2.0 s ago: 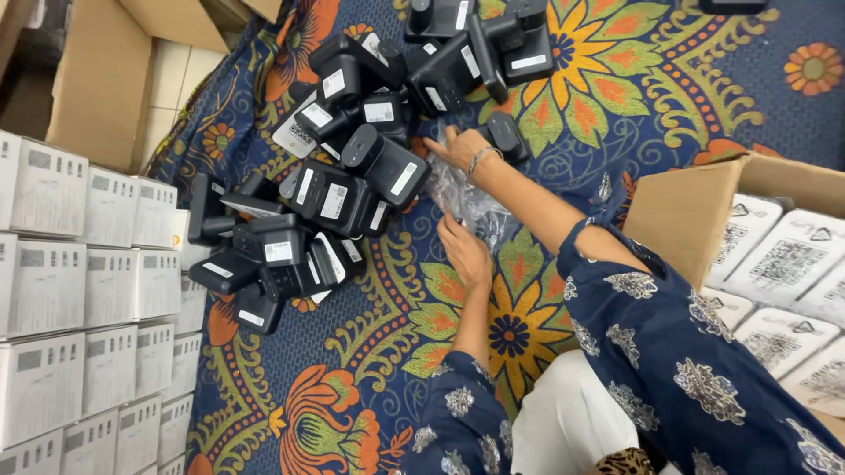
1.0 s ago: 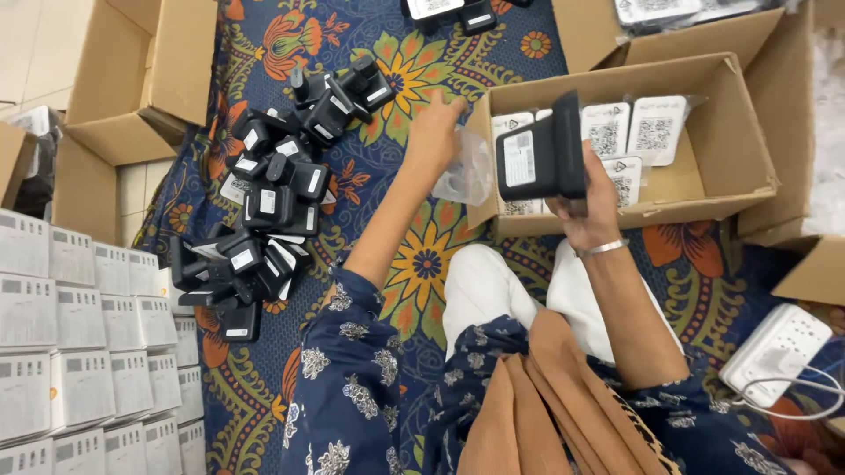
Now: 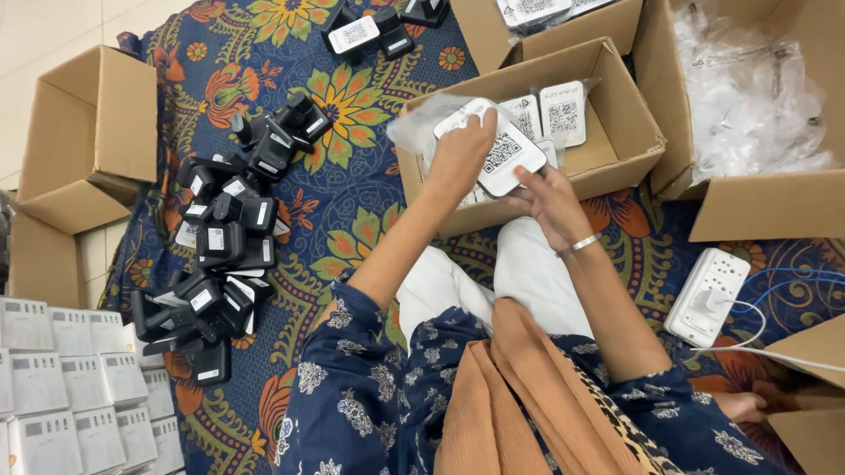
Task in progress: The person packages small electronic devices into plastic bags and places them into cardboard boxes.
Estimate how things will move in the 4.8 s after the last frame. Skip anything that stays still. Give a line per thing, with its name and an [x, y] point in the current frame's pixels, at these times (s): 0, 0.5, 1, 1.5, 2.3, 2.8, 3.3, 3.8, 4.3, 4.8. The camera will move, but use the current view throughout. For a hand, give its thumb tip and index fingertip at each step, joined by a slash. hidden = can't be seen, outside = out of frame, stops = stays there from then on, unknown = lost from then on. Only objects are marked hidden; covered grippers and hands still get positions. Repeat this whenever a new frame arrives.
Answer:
black QR-code payment device: [496, 148] [484, 127] [488, 200] [477, 188] [486, 198] [503, 151] [601, 122] [589, 157] [574, 154] [585, 166]
clear plastic bag: [433, 128] [474, 128] [491, 190] [476, 164] [488, 184] [503, 155] [602, 119] [590, 154] [575, 152] [586, 162]
left hand: [478, 136]/[483, 120] [541, 181]/[552, 161] [485, 163]/[500, 140] [442, 122]/[438, 113] [484, 138]/[480, 139] [486, 133]/[469, 152] [557, 176]/[535, 172] [564, 168]/[551, 162] [578, 159]/[569, 150] [614, 155]/[603, 150]
right hand: [526, 165]/[517, 157] [532, 151]/[518, 148] [493, 149]/[496, 148] [490, 135]/[494, 146] [503, 144]/[496, 138] [547, 126]/[544, 139] [607, 127]/[609, 93] [601, 163]/[596, 131] [591, 137]/[574, 123] [704, 97]/[729, 64]

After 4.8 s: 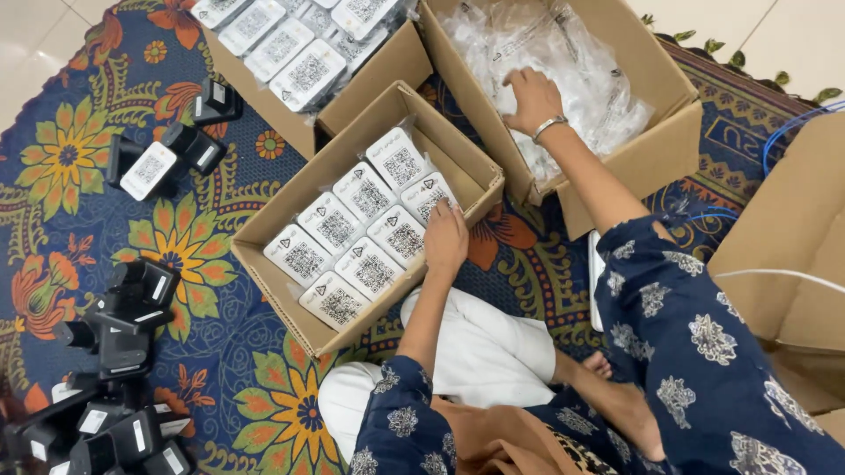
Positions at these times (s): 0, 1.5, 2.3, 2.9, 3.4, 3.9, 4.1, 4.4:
black QR-code payment device: [135, 437] [135, 437] [135, 437] [135, 437] [135, 437] [139, 453] [239, 370] [294, 351]
clear plastic bag: hidden [281, 436] outside outside outside outside outside [234, 421]
left hand: [456, 207]/[446, 202] outside outside outside outside outside outside [225, 425]/[223, 415]
right hand: [504, 117]/[507, 83] [339, 369]/[344, 354] outside/[273, 430] outside outside outside [210, 412]/[215, 399] [255, 392]/[262, 377]

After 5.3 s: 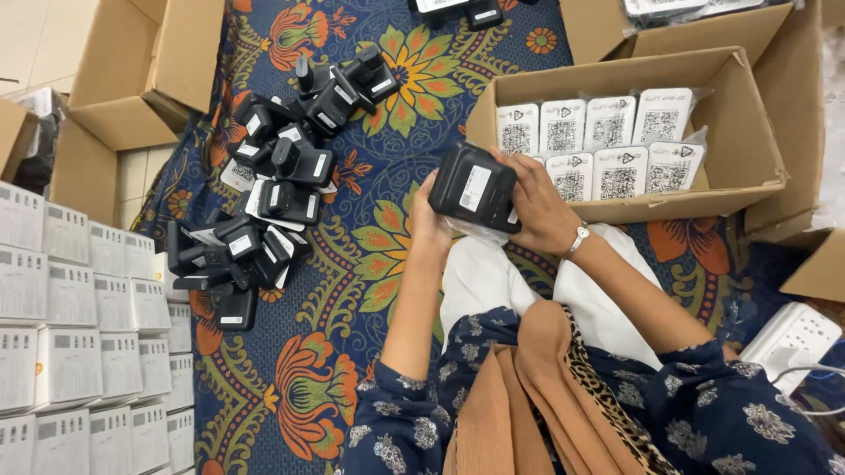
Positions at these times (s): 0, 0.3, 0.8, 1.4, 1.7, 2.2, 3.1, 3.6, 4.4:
black QR-code payment device: [475, 186] [550, 176] [687, 175] [616, 168] [663, 164] [638, 163] [589, 156] [543, 189] [582, 209]
clear plastic bag: [475, 231] [505, 213] [517, 181] [543, 199] [558, 203] [582, 215] [591, 145] [548, 184] [587, 178]
left hand: [432, 179]/[445, 165] [470, 146]/[487, 145] [490, 121]/[481, 121] [554, 123]/[545, 124] [578, 131]/[558, 129] [593, 114]/[590, 121] [667, 190]/[674, 172] [633, 144]/[633, 133] [537, 145]/[526, 137]
right hand: [506, 217]/[501, 163] [546, 248]/[558, 175] [751, 181]/[694, 157] [679, 157]/[645, 152] [727, 161]/[678, 152] [697, 152]/[651, 154] [631, 187]/[629, 172] [592, 167]/[590, 173] [619, 170]/[640, 163]

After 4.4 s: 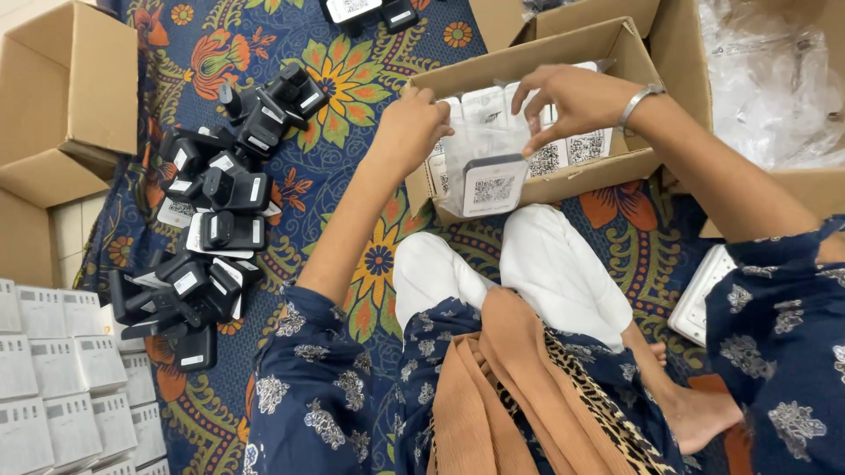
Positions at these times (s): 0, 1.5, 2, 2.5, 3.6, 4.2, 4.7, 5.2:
black QR-code payment device: [492, 186] [489, 99] [462, 101] [455, 117] [442, 128] stops
clear plastic bag: [486, 156] [490, 95] [460, 99] [453, 113] [439, 125] stops
clear plastic bag: hidden hidden hidden hidden [772, 91] [656, 117] [502, 164] [472, 163]
left hand: [451, 133]/[439, 126] [454, 122]/[459, 116] [457, 156]/[443, 122] [460, 156]/[456, 118] [618, 128]/[616, 106] [540, 128]/[551, 128] [417, 141]/[422, 148] [379, 136]/[400, 157]
right hand: [524, 145]/[545, 137] [534, 89]/[513, 90] [472, 121]/[480, 81] [466, 139]/[473, 98] [771, 60]/[774, 58] [705, 105]/[720, 72] [588, 124]/[596, 107] [593, 116]/[564, 118]

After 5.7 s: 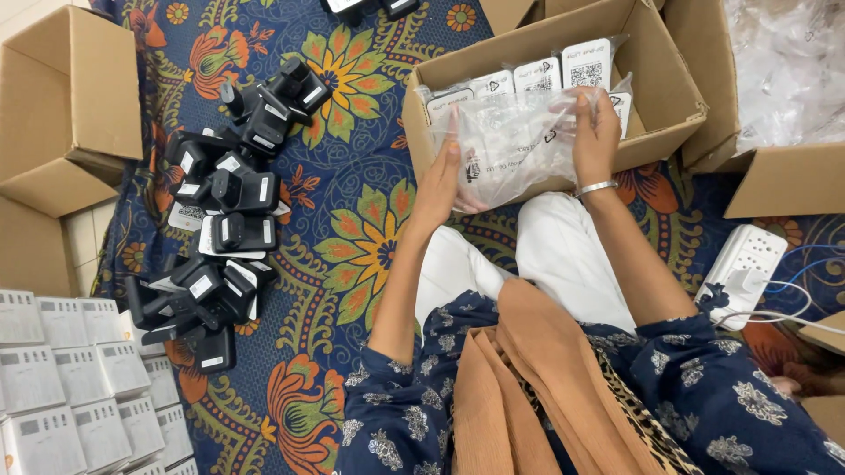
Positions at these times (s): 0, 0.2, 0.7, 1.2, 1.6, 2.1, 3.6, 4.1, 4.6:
black QR-code payment device: [246, 191] [246, 191] [246, 191] [246, 191] [246, 191] [246, 191] [416, 126] [452, 163] [472, 136]
clear plastic bag: [512, 148] [505, 150] [505, 131] [512, 138] [467, 160] [354, 213] [354, 180] [384, 166] [424, 126]
left hand: [455, 143]/[452, 111] [454, 144]/[450, 110] [401, 148]/[376, 114] [436, 203]/[459, 156] [413, 207]/[405, 181] [294, 229]/[292, 226] [325, 200]/[326, 161] [385, 161]/[399, 108] [491, 182]/[511, 131]
right hand: [576, 97]/[566, 98] [578, 98]/[569, 109] [602, 82]/[589, 63] [573, 69]/[560, 70] [506, 88]/[495, 94] [379, 175]/[377, 160] [461, 149]/[455, 128] [499, 168]/[492, 149] [525, 158]/[523, 149]

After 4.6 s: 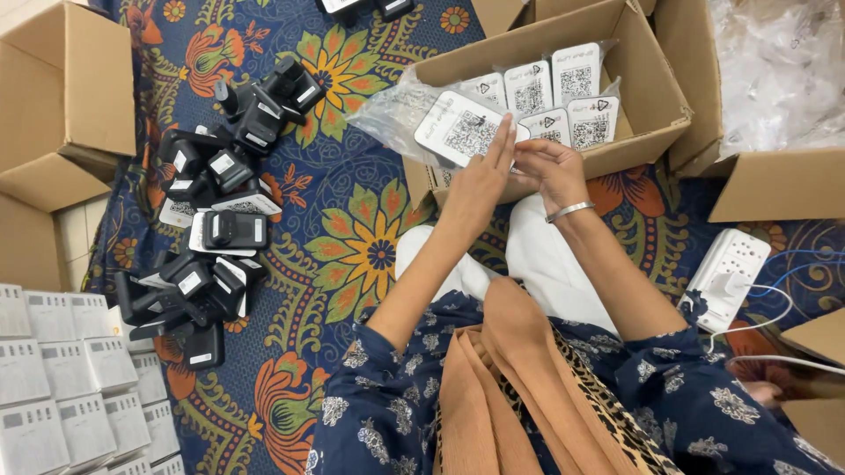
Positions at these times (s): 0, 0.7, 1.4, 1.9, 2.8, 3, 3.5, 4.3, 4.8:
black QR-code payment device: [469, 132] [470, 164] [481, 165] [489, 173] [490, 167] [483, 146] [520, 110] [499, 106] [504, 98]
clear plastic bag: [422, 121] [483, 153] [476, 151] [482, 140] [490, 165] [482, 155] [517, 105] [498, 103] [503, 94]
left hand: [488, 177]/[508, 127] [529, 185]/[540, 131] [435, 117]/[439, 108] [434, 117]/[418, 110] [506, 159]/[483, 137] [478, 126]/[455, 131] [507, 150]/[491, 134] [507, 159]/[478, 131] [561, 138]/[554, 106]
right hand: [521, 154]/[519, 146] [501, 135]/[499, 138] [476, 123]/[468, 121] [523, 95]/[531, 85] [509, 126]/[505, 126] [543, 100]/[536, 110] [521, 124]/[523, 95] [503, 126]/[501, 81] [564, 76]/[574, 49]

